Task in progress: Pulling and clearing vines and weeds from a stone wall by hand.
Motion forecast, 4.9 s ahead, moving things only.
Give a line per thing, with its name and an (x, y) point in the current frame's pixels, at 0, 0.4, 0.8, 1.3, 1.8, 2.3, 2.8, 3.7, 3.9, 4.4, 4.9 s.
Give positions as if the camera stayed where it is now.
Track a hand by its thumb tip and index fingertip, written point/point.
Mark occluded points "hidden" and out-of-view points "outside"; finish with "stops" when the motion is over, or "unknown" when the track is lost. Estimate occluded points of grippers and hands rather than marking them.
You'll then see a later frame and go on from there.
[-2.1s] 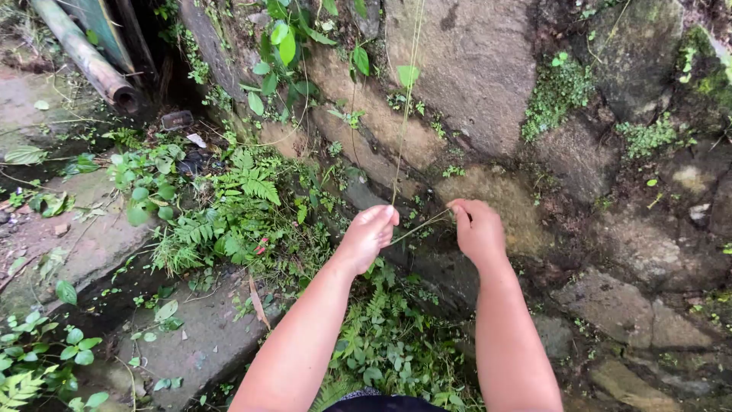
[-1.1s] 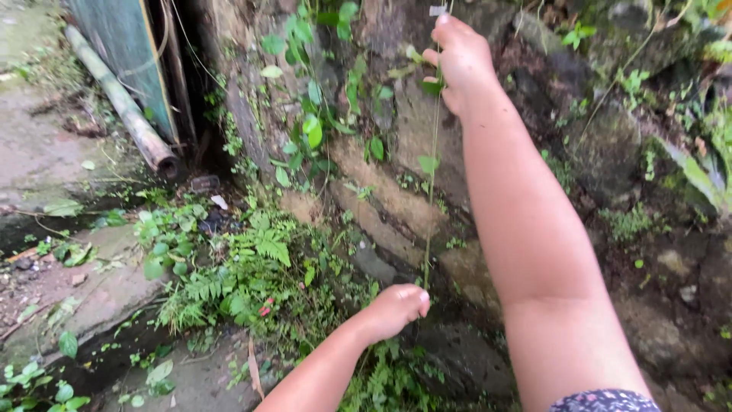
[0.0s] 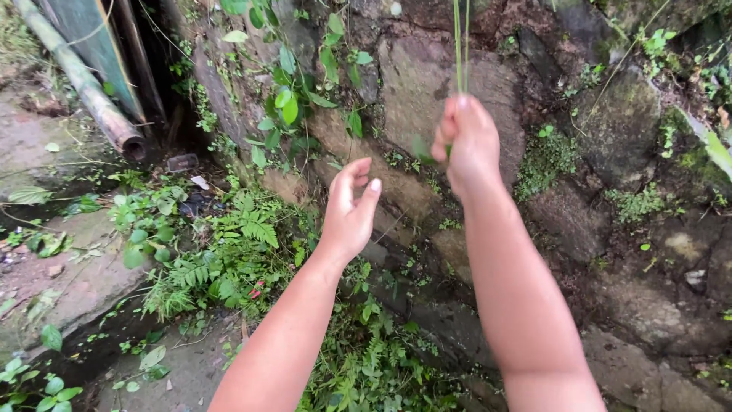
thin green vine stem: (455, 126) (454, 150) (444, 154) (406, 278) (456, 292) hidden hidden hidden hidden hidden hidden
leafy vine strand: hidden hidden hidden hidden hidden hidden hidden (393, 240) (395, 252) (355, 278) (386, 287)
left hand: (376, 183)/(368, 164) (455, 128)/(458, 106) (441, 119)/(460, 116) (402, 262)/(414, 262) (389, 281)/(389, 261) (374, 288)/(348, 257) (369, 289)/(347, 262) (410, 279)/(420, 276) (433, 289)/(443, 286) (408, 300)/(420, 294) (413, 315)/(424, 311)
right hand: (469, 99)/(449, 115) (457, 162)/(440, 173) (451, 176)/(435, 194) (416, 292)/(410, 306) (455, 283)/(441, 271) (447, 286)/(456, 260) (470, 298)/(469, 273) (462, 324)/(455, 309) (454, 325)/(453, 296) (456, 324)/(450, 311) (428, 339)/(423, 331)

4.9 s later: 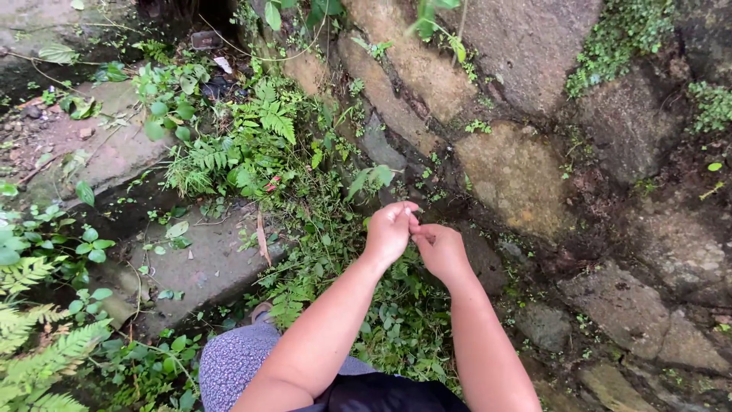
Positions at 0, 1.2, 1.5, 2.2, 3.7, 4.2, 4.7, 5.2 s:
leafy vine strand: (383, 183) (430, 80) (423, 92) (408, 156) outside outside (391, 17) outside
left hand: (404, 211)/(416, 209) (388, 136)/(401, 144) (415, 158)/(430, 153) (407, 102)/(415, 126) (307, 62)/(316, 66) outside/(359, 8) outside/(345, 2) (333, 23)/(346, 27)
right hand: (416, 238)/(414, 231) (469, 122)/(469, 101) (434, 89)/(429, 94) (419, 170)/(421, 176) (407, 32)/(386, 55) (367, 68)/(350, 75) (404, 79)/(396, 81) outside

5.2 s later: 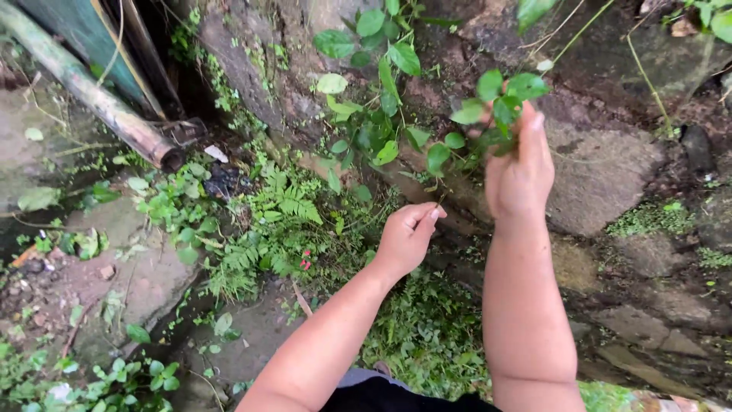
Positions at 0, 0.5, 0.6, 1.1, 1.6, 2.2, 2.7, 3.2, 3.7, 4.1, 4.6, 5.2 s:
leafy vine strand: (486, 120) (451, 142) (461, 114) (429, 69) (461, 94) (434, 178) hidden hidden hidden hidden hidden hidden
bunch of leafy vines: (375, 109) (375, 109) (375, 109) (375, 109) (375, 109) (375, 109) (376, 131) (388, 156) (395, 160) (397, 171) (397, 181) (395, 179)
left hand: (434, 212)/(445, 212) (411, 170)/(410, 147) (438, 133)/(434, 99) (402, 114)/(414, 105) (397, 157)/(394, 131) (364, 164)/(348, 145) (377, 162)/(370, 160) (377, 195)/(376, 183) (399, 187)/(390, 164) (412, 197)/(413, 197) (401, 200)/(412, 200) (401, 208)/(412, 209)
right hand: (546, 135)/(510, 109) (467, 148)/(454, 136) (440, 143)/(426, 138) (430, 133)/(430, 101) (491, 66)/(472, 51) (439, 189)/(426, 181) (407, 192)/(403, 183) (389, 192)/(388, 186) (401, 209)/(398, 211) (412, 211)/(404, 210) (421, 222)/(411, 202) (413, 219)/(400, 207)

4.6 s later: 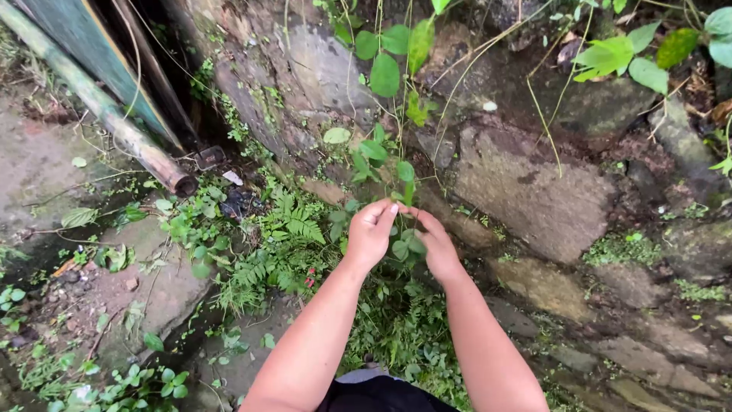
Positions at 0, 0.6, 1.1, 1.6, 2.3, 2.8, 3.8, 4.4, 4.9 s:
bunch of leafy vines: (395, 189) (396, 185) (396, 193) (396, 207) (412, 211) (419, 197) (399, 195) (432, 182) (426, 177)
left hand: (395, 206)/(406, 207) (396, 215)/(406, 216) (395, 217)/(402, 221) (383, 216)/(390, 219) (406, 226)/(412, 232) (416, 220)/(419, 225) (413, 233)/(417, 218) (403, 193)/(410, 187) (404, 210)/(399, 189)
right hand: (418, 229)/(409, 210) (411, 226)/(399, 215) (419, 227)/(417, 218) (417, 258)/(420, 248) (440, 249)/(440, 248) (436, 245)/(439, 242) (446, 162)/(428, 156) (468, 191)/(446, 220) (455, 252)/(447, 267)

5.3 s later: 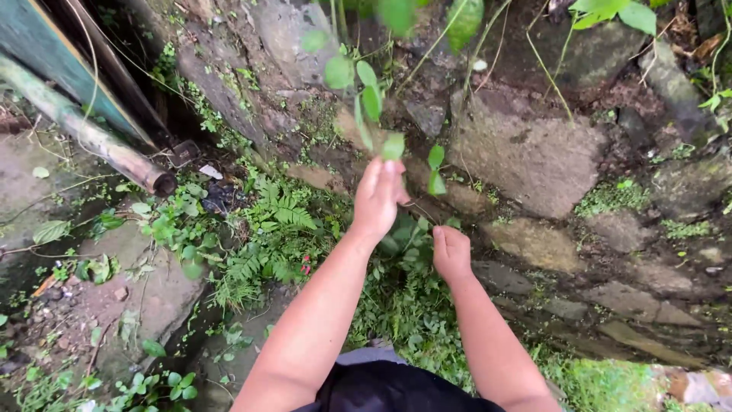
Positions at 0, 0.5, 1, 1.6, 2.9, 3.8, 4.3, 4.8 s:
bunch of leafy vines: (400, 172) (365, 194) (340, 142) (364, 77) outside outside (250, 3) (259, 86)
left hand: (386, 167)/(399, 164) (346, 191)/(359, 197) (366, 186)/(382, 188) (342, 156)/(337, 167) (262, 30)/(264, 58) outside (225, 16)/(241, 28) (244, 78)/(251, 94)
right hand: (439, 228)/(435, 244) (407, 218)/(413, 214) (336, 140)/(343, 105) (354, 67)/(348, 100) (287, 18)/(273, 44) (271, 94)/(267, 118) (258, 85)/(252, 112) (292, 141)/(293, 139)

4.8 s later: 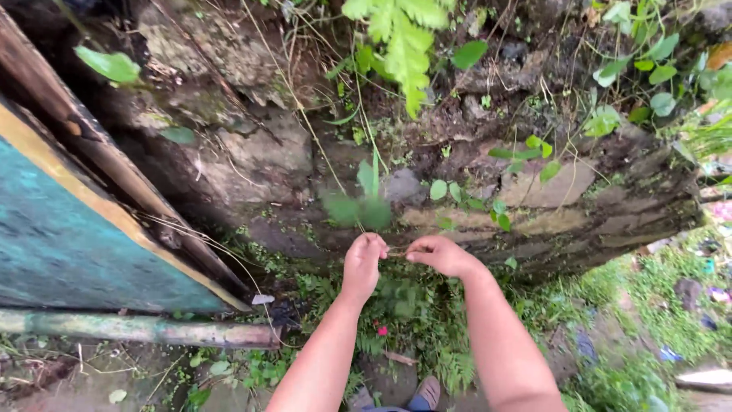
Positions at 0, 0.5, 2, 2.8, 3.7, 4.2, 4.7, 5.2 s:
bunch of leafy vines: (372, 235) (402, 256) (443, 266) (431, 259) (398, 263) (392, 265) (398, 258) (389, 259)
left hand: (374, 239)/(382, 247) (387, 241)/(386, 241) (423, 202)/(451, 189) (375, 194)/(393, 213) (314, 183)/(324, 208) (346, 189)/(368, 205) (322, 181)/(346, 205) (323, 172)/(345, 190)
right hand: (409, 258)/(405, 255) (440, 250)/(433, 255) (438, 240)/(431, 233) (449, 232)/(434, 220) (496, 229)/(491, 232) (413, 242)/(406, 228) (471, 214)/(462, 206) (407, 252)/(401, 259)

